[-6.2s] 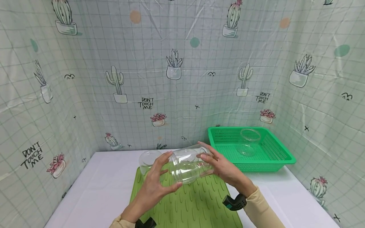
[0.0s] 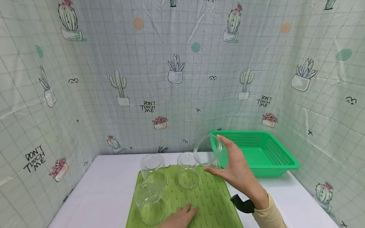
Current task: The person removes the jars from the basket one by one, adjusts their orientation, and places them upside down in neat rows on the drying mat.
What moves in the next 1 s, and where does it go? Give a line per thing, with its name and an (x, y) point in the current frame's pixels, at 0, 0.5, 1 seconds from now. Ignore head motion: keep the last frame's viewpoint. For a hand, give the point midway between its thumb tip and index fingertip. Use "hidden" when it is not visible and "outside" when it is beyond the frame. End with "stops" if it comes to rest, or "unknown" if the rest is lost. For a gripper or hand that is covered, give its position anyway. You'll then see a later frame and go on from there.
clear plastic jar: (210, 152) (197, 174) hidden
left hand: (201, 212) (186, 174) unknown
right hand: (212, 152) (196, 175) unknown

